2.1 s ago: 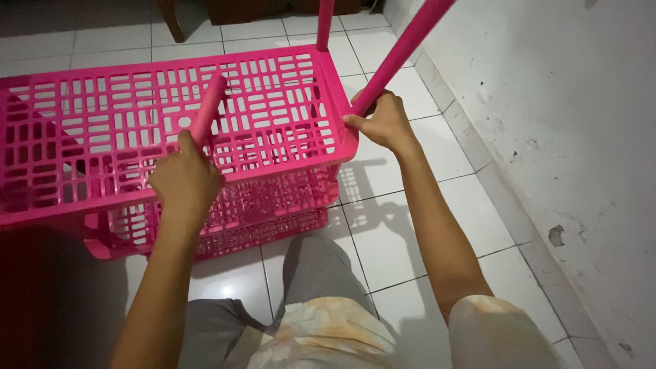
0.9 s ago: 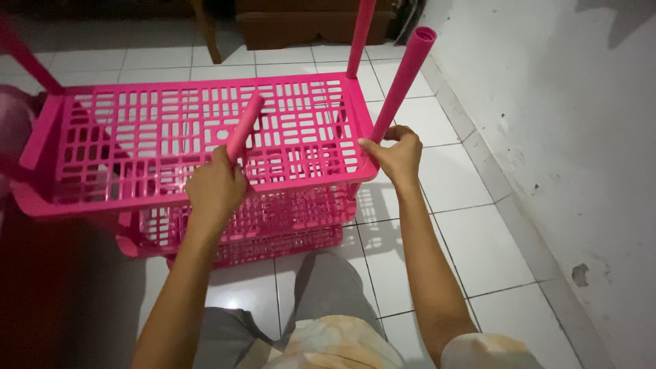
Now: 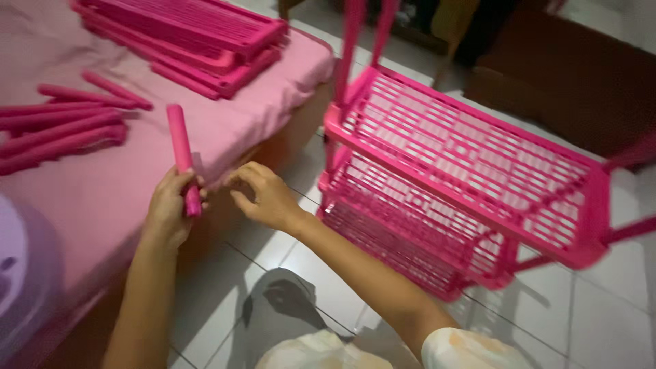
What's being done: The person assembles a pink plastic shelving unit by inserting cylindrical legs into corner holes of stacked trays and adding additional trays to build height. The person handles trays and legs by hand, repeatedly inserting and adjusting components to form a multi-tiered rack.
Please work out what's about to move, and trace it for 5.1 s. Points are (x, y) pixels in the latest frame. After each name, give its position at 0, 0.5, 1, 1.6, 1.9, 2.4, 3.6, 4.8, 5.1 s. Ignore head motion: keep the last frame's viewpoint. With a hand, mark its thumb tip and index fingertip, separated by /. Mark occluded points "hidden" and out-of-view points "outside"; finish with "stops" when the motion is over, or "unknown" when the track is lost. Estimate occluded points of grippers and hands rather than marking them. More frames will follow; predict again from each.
pink plastic leg tube: (183, 160) (77, 78) (91, 72) (152, 72) (152, 72) (152, 72) hidden hidden hidden
pink perforated tray: (190, 15) (190, 15) (190, 15) (197, 20) (199, 20) (192, 5) (81, 23) (29, 37) (41, 11)
left hand: (191, 171)/(195, 168) (113, 102)/(71, 71) (143, 98)/(107, 82) (143, 103)/(120, 81) (187, 107)/(170, 87) (189, 110)/(183, 101) (182, 182)/(160, 148) (92, 139)/(115, 115) (186, 116)/(174, 93)
right hand: (236, 196)/(232, 186) (202, 114)/(204, 92) (218, 57)/(234, 32) (223, 60)/(240, 36) (220, 55)/(241, 41) (212, 45)/(227, 28) (201, 116)/(218, 99) (182, 148)/(198, 117) (239, 149)/(259, 97)

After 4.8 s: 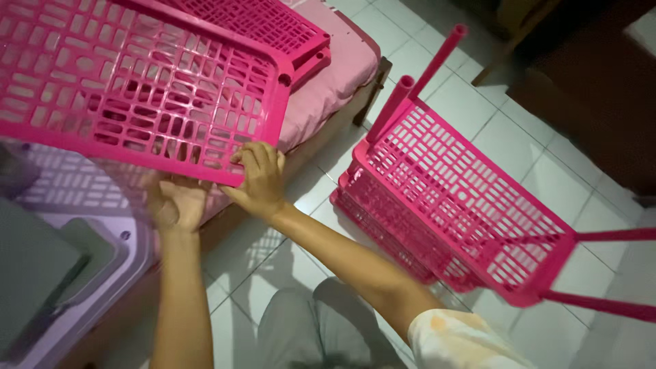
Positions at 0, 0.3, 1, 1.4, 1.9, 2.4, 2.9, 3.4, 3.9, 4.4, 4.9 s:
pink perforated tray: (92, 70) (104, 64) (451, 170) (536, 187) (551, 185) (553, 184) (587, 198) (620, 214) (616, 212) (617, 216) (640, 227)
left hand: (155, 184)/(166, 147) (228, 179)/(217, 143) (466, 281)/(450, 234) (522, 299)/(503, 249) (532, 294)/(512, 247) (527, 281)/(508, 237) (530, 276)/(512, 243) (540, 295)/(516, 249) (545, 292)/(522, 249) (554, 280)/(531, 254) (599, 311)/(579, 300)
right hand: (220, 184)/(235, 161) (268, 220)/(288, 185) (610, 245)/(618, 224) outside outside (637, 267)/outside outside outside outside outside outside

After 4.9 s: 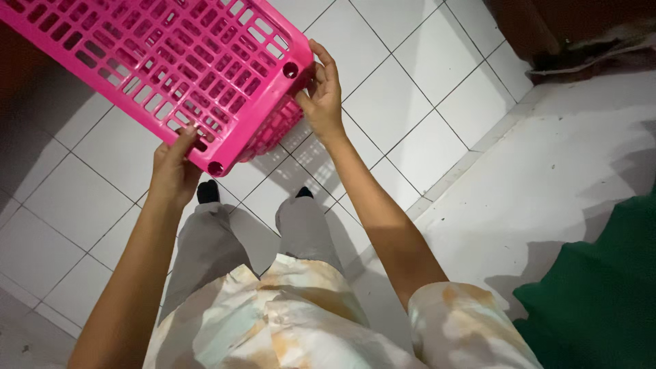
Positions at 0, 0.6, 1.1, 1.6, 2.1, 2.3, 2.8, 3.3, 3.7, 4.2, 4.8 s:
pink perforated tray: (123, 21) (98, 3) outside outside (155, 35) (157, 48) (143, 52) (144, 53) (146, 29) (154, 54) (161, 31)
left hand: (190, 130)/(199, 127) (196, 133)/(195, 117) (206, 136)/(195, 118) (230, 119)/(227, 99) (249, 129)/(250, 124) (250, 133)/(253, 130) (249, 137)/(250, 133) (248, 139)/(248, 128) (233, 137)/(142, 145) (303, 142)/(292, 93) (283, 114)/(307, 67)
right hand: (291, 90)/(311, 40) (289, 92)/(306, 36) (287, 85)/(311, 28) (306, 70)/(308, 29) (313, 78)/(338, 48) (316, 77)/(339, 53) (308, 76)/(327, 59) (305, 80)/(326, 56) (307, 79)/(326, 54) (313, 80)/(331, 50) (317, 69)/(342, 35)

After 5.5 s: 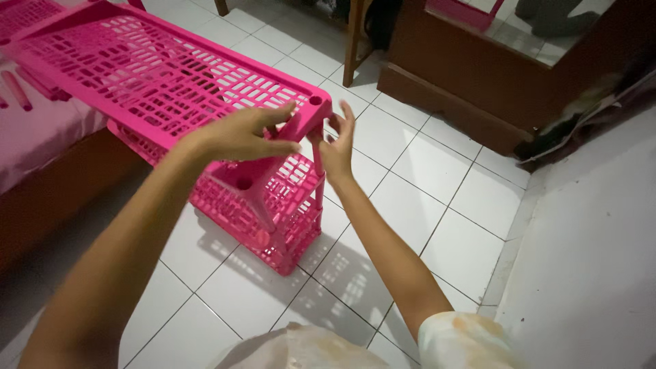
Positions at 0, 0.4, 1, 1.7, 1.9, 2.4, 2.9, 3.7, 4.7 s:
pink multi-tier rack: (236, 205) (236, 205) (236, 205) (236, 205) (236, 205) (236, 205) (219, 203) (227, 191) (241, 200)
pink perforated tray: (154, 80) (158, 65) (139, 83) (162, 93) (161, 91) (157, 86) (132, 85) (177, 90) (218, 92)
left hand: (297, 153)/(297, 115) (186, 177)/(187, 191) (211, 181)/(218, 183) (217, 203)/(234, 195) (222, 190)/(228, 197) (238, 195)/(243, 193) (207, 168)/(222, 172) (51, 146)/(22, 144) (89, 144)/(88, 138)
right hand: (313, 129)/(342, 106) (247, 206)/(249, 178) (230, 205)/(233, 188) (241, 211)/(244, 189) (243, 213)/(247, 194) (260, 196)/(255, 189) (279, 202)/(256, 207) (354, 154)/(338, 155) (369, 163)/(371, 162)

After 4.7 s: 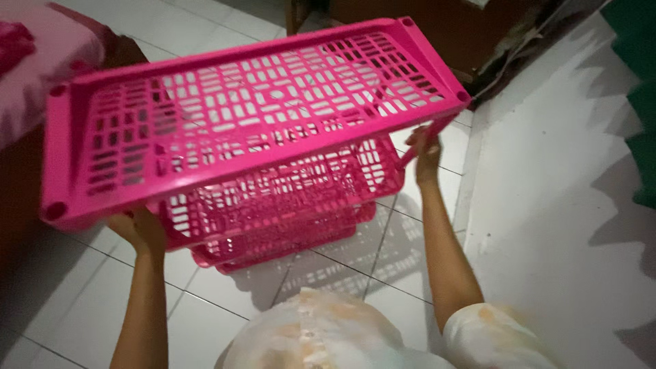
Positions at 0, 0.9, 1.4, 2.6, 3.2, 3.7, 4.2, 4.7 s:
pink multi-tier rack: (282, 205) (276, 193) (249, 204) stops
pink perforated tray: (275, 95) (273, 81) (280, 107) (238, 99) (187, 85) (192, 84) (209, 86) (212, 82)
left hand: (131, 192)/(122, 185) (153, 207)/(145, 208) (126, 201)/(93, 173) (67, 204)/(87, 171) (74, 219)/(87, 167) (77, 212)/(94, 173) (117, 199)/(99, 179) (101, 199)/(109, 175)
right hand: (424, 131)/(418, 130) (392, 159)/(401, 150) (269, 193)/(277, 184) (82, 238)/(51, 225) (67, 210)/(29, 193) (77, 202)/(50, 188) (83, 193)/(55, 179) (95, 201)/(42, 179)

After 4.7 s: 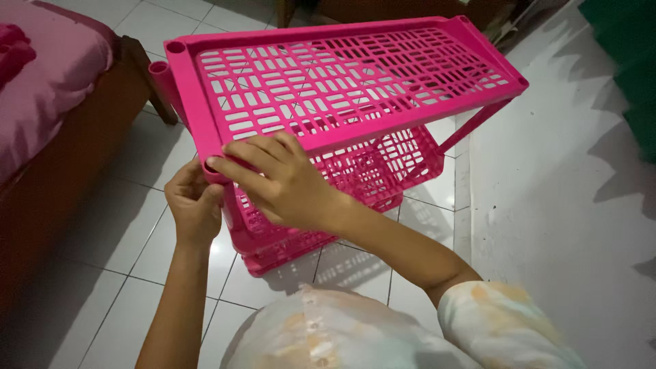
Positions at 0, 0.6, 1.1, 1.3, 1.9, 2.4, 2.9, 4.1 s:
pink multi-tier rack: (338, 184) (338, 184) (338, 184) (338, 184) (338, 184) (338, 184) (338, 184) (309, 176)
pink perforated tray: (369, 73) (368, 68) (372, 65) (374, 67) (368, 66) (365, 68) (367, 75) (340, 59)
left hand: (220, 185)/(218, 162) (190, 94)/(154, 56) (162, 58)/(184, 45) (168, 60)/(188, 45) (193, 74)/(201, 63) (195, 79)/(195, 67) (179, 51)/(195, 60) (166, 60)/(149, 17)
right hand: (245, 185)/(215, 162) (216, 83)/(208, 63) (178, 45)/(215, 42) (190, 50)/(211, 40) (161, 36)/(187, 49) (160, 31)/(185, 57) (167, 26)/(173, 34) (373, 118)/(357, 75)

